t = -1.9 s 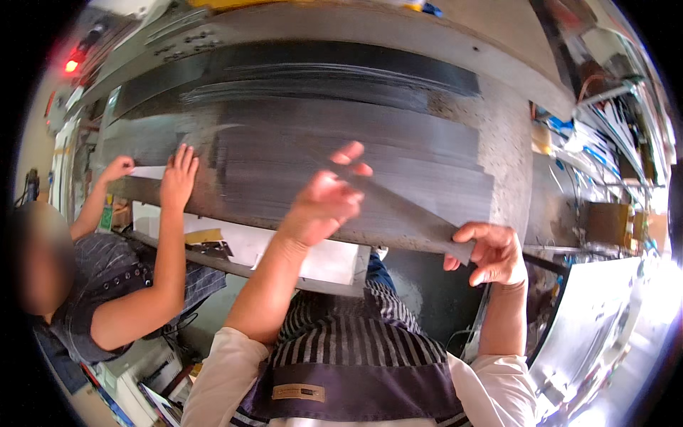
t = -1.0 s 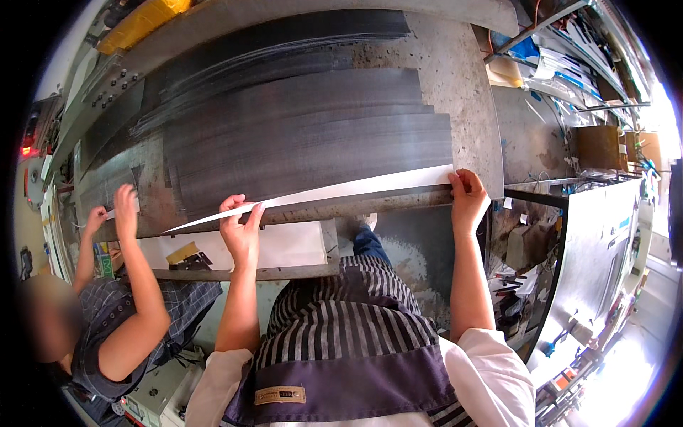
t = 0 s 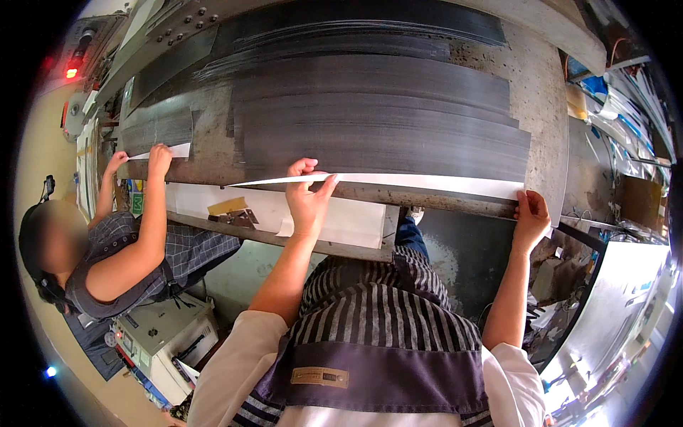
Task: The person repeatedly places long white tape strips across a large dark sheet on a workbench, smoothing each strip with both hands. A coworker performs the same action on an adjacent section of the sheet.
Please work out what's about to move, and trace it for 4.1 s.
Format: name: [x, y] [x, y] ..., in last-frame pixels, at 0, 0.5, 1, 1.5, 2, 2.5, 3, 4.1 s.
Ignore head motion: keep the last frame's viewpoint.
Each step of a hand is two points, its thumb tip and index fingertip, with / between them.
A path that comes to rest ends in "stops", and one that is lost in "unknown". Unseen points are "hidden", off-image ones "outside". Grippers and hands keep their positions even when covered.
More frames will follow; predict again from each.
long tapered white strip: [390, 179] [394, 178] [373, 178] [355, 176] [347, 176] [367, 174] [371, 178] [373, 178]
left hand: [336, 177]/[327, 174] [336, 177]/[325, 176] [332, 175]/[324, 173] [278, 170]/[271, 172] [273, 171]/[253, 160] [279, 135]/[268, 128] [355, 139]/[342, 116] [322, 127]/[317, 112]
right hand: [522, 192]/[525, 193] [521, 196]/[528, 200] [407, 199]/[399, 181] [411, 193]/[405, 179] [416, 191]/[407, 182] [414, 191]/[406, 180] [487, 163]/[487, 147] [526, 159]/[523, 151]

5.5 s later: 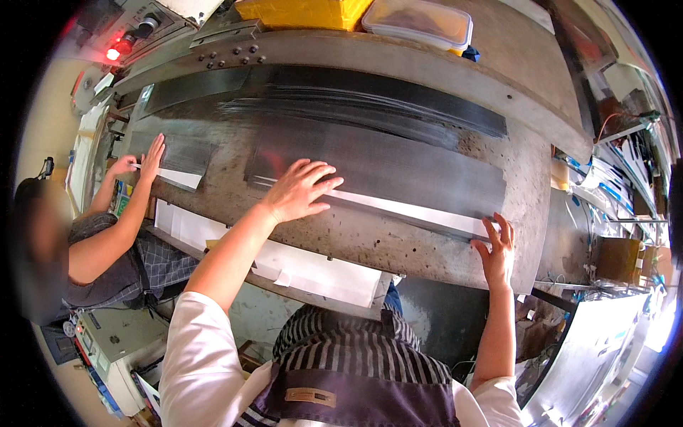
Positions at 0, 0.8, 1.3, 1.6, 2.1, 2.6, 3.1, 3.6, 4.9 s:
long tapered white strip: hidden hidden hidden hidden hidden [369, 106] [403, 240] [379, 258] [387, 244]
long dark rectangular sheet: [379, 174] [383, 151] stops
long dark rectangular sheet: [374, 92] [397, 100] [410, 130] [375, 220] [375, 203] stops
left hand: [326, 206]/[341, 180] [405, 110]/[402, 94] [395, 121]/[415, 110] [359, 254]/[366, 238] [375, 257]/[385, 245] [367, 267]/[374, 255] [306, 217]/[315, 210] [321, 235]/[324, 232] [316, 225]/[311, 218]
right hand: [474, 247]/[487, 218] [503, 121]/[513, 122] [527, 191]/[524, 192] [487, 261]/[493, 263] [454, 157]/[453, 144] [451, 133]/[448, 122] [517, 277]/[500, 269] [461, 297]/[446, 298] [484, 269]/[490, 268]

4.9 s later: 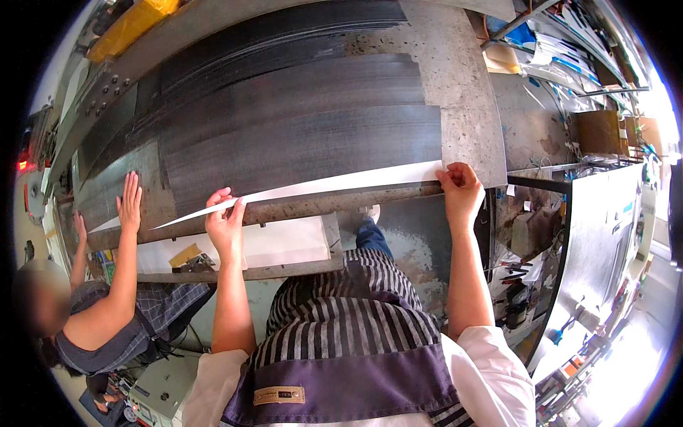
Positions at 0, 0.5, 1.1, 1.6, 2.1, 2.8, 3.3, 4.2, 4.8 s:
long tapered white strip: [315, 186] [310, 187] [296, 190] [279, 193] [260, 199] [250, 200] [259, 198] [297, 184] [297, 184]
left hand: [241, 199]/[234, 195] [243, 199]/[233, 192] [249, 200]/[242, 196] [257, 197]/[246, 196] [211, 202]/[207, 205] [208, 204]/[188, 205] [179, 212]/[170, 204] [224, 169]/[212, 151] [298, 129]/[286, 96]
right hand: [439, 172]/[448, 169] [442, 170]/[451, 169] [445, 171]/[454, 170] [411, 164]/[402, 146] [329, 195]/[317, 183] [331, 192]/[319, 183] [333, 189]/[317, 182] [434, 137]/[428, 135] [426, 60]/[434, 54]

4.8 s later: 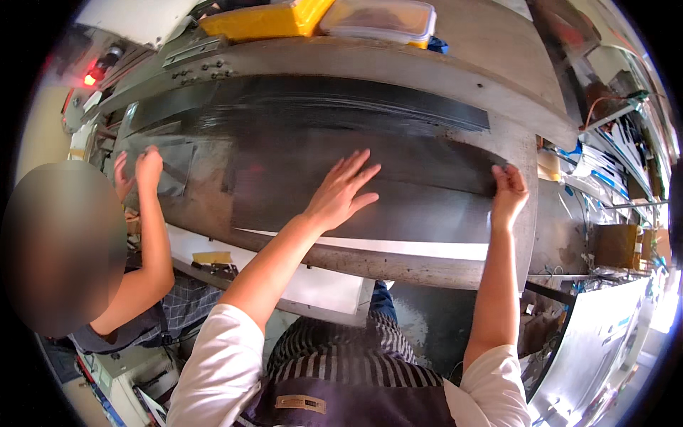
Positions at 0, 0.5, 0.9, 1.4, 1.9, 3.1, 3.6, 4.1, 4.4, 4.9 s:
long tapered white strip: hidden [414, 208] [378, 262] [369, 260] [369, 256] [363, 276] [358, 276] [368, 204] stops
long dark rectangular sheet: [379, 160] [407, 169] [372, 224] [362, 222] [364, 217] [360, 241] [356, 233] [362, 169] [358, 171] [366, 170]
left hand: [374, 196]/[374, 163] [334, 177]/[319, 130] [349, 281]/[352, 239] [332, 269]/[333, 236] [329, 262]/[331, 232] [252, 221]/[230, 216] [238, 222]/[234, 216] [245, 162]/[226, 158] [250, 161]/[236, 169] [246, 196]/[243, 153]
right hand: [494, 169]/[501, 165] [554, 194]/[556, 187] [502, 221]/[504, 219] [492, 219]/[497, 221] [485, 223]/[497, 214] [491, 265]/[501, 249] [504, 254]/[514, 239] [491, 191]/[505, 185] [485, 204]/[495, 197] [481, 241]/[486, 201]

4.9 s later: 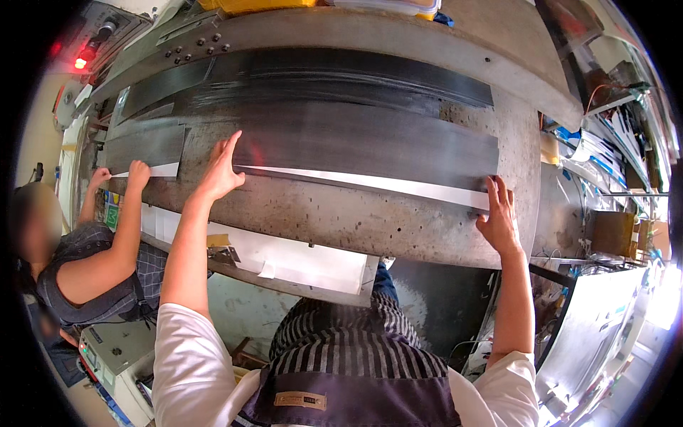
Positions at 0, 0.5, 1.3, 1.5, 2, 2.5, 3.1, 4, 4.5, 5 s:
long tapered white strip: [368, 181] [378, 169] [438, 170] stops
long tapered white strip: hidden hidden hidden hidden hidden hidden hidden [326, 81] [313, 72] [368, 211]
long dark rectangular sheet: [368, 144] [377, 133] stops
long dark rectangular sheet: hidden hidden [376, 70] [372, 71] [384, 72] [369, 198] [361, 193] stops
left hand: [242, 175]/[238, 131] [251, 164]/[244, 125] [322, 102]/[318, 80] [361, 79]/[352, 65] [365, 82]/[373, 60] [351, 244]/[353, 213] [347, 246]/[354, 228] [344, 261]/[353, 246] [349, 259]/[358, 246] [300, 193]/[311, 179]
right hand: [485, 219]/[490, 178] [494, 206]/[494, 170] [501, 116]/[503, 108] [493, 88]/[500, 82] [515, 122]/[516, 122] [488, 227]/[503, 217] [413, 98]/[414, 86] [415, 106]/[419, 89] [424, 92]/[424, 88] [489, 244]/[494, 236]

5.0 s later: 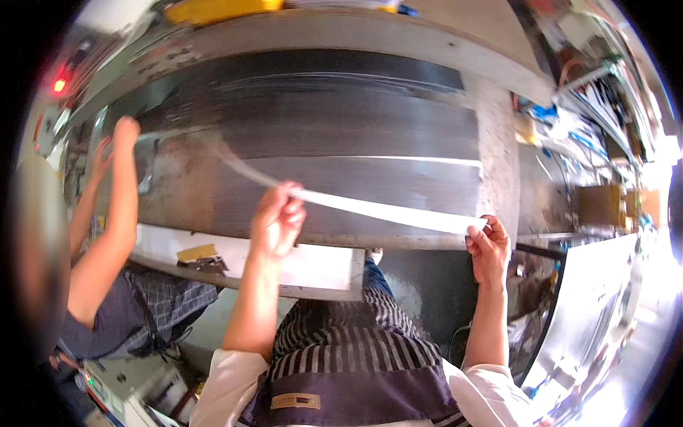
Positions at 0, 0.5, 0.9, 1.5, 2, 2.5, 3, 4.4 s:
long tapered white strip: [347, 204] [353, 221] [353, 221] [345, 220] [345, 221] [340, 220] [325, 218] [355, 229]
left hand: [279, 193]/[289, 178] [278, 218]/[278, 214] [281, 220]/[276, 217] [288, 219]/[281, 217] [291, 221]/[283, 218] [284, 215]/[277, 214] [242, 214]/[235, 216] [259, 187]/[245, 159]
right hand: [471, 226]/[476, 218] [473, 225]/[475, 222] [470, 224]/[475, 224] [474, 221]/[479, 224] [474, 223]/[482, 224] [377, 234]/[371, 219] [379, 231]/[374, 219] [470, 196]/[465, 194]

